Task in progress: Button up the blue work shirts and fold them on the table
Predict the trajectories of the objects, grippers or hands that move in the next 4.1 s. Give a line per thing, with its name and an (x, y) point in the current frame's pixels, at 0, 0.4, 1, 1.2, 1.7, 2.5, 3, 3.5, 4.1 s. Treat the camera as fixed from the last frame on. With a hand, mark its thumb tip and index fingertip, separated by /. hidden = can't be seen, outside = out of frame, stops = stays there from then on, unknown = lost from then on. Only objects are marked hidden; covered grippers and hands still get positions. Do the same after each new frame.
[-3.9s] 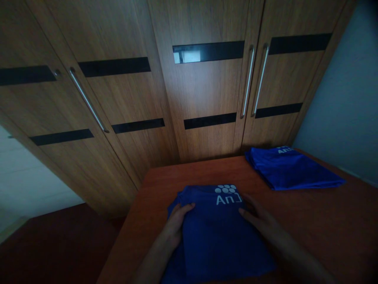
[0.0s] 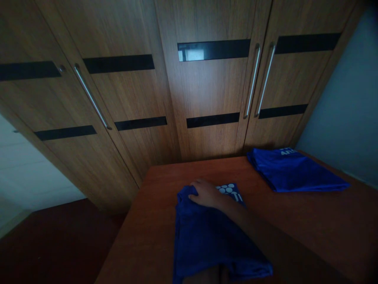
right hand: (189, 196)/(190, 187) (193, 195)/(187, 187) (211, 195)/(205, 187) (221, 205)/(214, 193) (220, 226)/(215, 205) (221, 183)/(226, 191) (232, 187)/(232, 188) (230, 181)/(229, 187) (230, 172)/(228, 176)

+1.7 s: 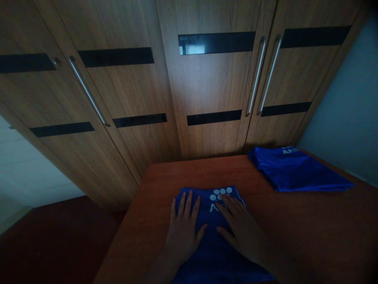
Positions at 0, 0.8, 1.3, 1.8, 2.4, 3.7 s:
blue work shirt with white logo: (213, 235) (218, 233) (213, 233) (212, 231) (215, 233) (218, 226)
left hand: (204, 222)/(201, 198) (218, 268)/(226, 232) outside/(271, 255) (284, 278)/(277, 271) outside/(288, 281) (186, 220)/(193, 217)
right hand: (221, 226)/(216, 204) (222, 182)/(227, 190) (233, 186)/(233, 187) (231, 180)/(230, 186) (232, 170)/(229, 174) (254, 225)/(248, 214)

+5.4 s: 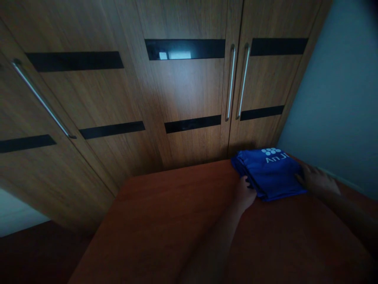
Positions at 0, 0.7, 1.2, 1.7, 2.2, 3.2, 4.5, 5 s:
left hand: (256, 192)/(249, 177) (194, 209)/(197, 200) (189, 215)/(196, 208) stops

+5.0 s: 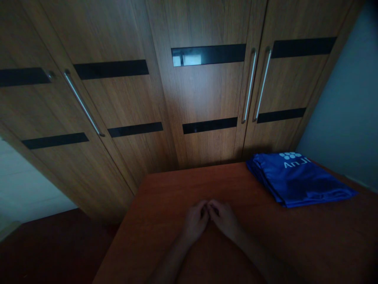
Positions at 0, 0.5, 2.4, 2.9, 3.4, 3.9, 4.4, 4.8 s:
blue work shirt with white logo: (299, 179) (299, 179) (295, 178) (250, 185) (216, 198) (211, 208) stops
left hand: (207, 212)/(213, 207) (207, 213)/(213, 207) (214, 206)/(214, 199) (218, 203)/(210, 192) (188, 200)/(190, 195) (183, 203)/(178, 196) (185, 205)/(182, 199) (185, 206)/(182, 198)
right hand: (210, 207)/(207, 212) (210, 207)/(206, 211) (312, 171)/(312, 169) (268, 184)/(267, 180) (241, 195)/(241, 186) (234, 199)/(238, 194) (231, 199)/(236, 195) (230, 200)/(234, 195)

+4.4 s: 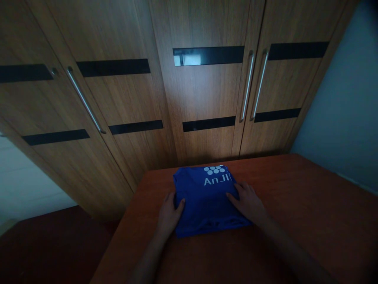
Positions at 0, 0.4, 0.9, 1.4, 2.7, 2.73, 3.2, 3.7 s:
blue work shirt with white logo: (209, 199) (207, 199) (208, 202) (192, 197) (217, 213) (217, 212) (221, 210) (220, 202)
left hand: (185, 199)/(181, 193) (185, 199)/(182, 193) (183, 199)/(188, 193) (189, 205)/(191, 190) (157, 213)/(152, 195) (157, 213)/(151, 195) (179, 192)/(184, 192) (191, 184)/(190, 173)
right hand: (229, 193)/(233, 190) (228, 194)/(231, 189) (233, 196)/(233, 183) (191, 197)/(196, 190) (284, 198)/(277, 193) (284, 200)/(277, 195) (267, 185)/(259, 185) (244, 179)/(239, 164)

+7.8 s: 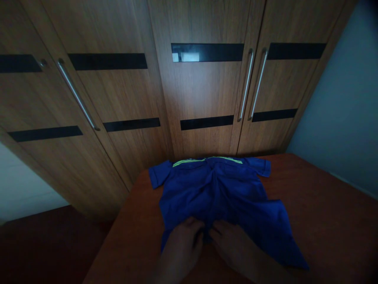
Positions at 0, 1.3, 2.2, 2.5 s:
left hand: (198, 235)/(209, 231) (213, 224)/(215, 233) (189, 223)/(190, 210) (217, 219)/(215, 212)
right hand: (219, 241)/(211, 240) (215, 211)/(210, 215) (231, 215)/(223, 204) (224, 214)/(220, 215)

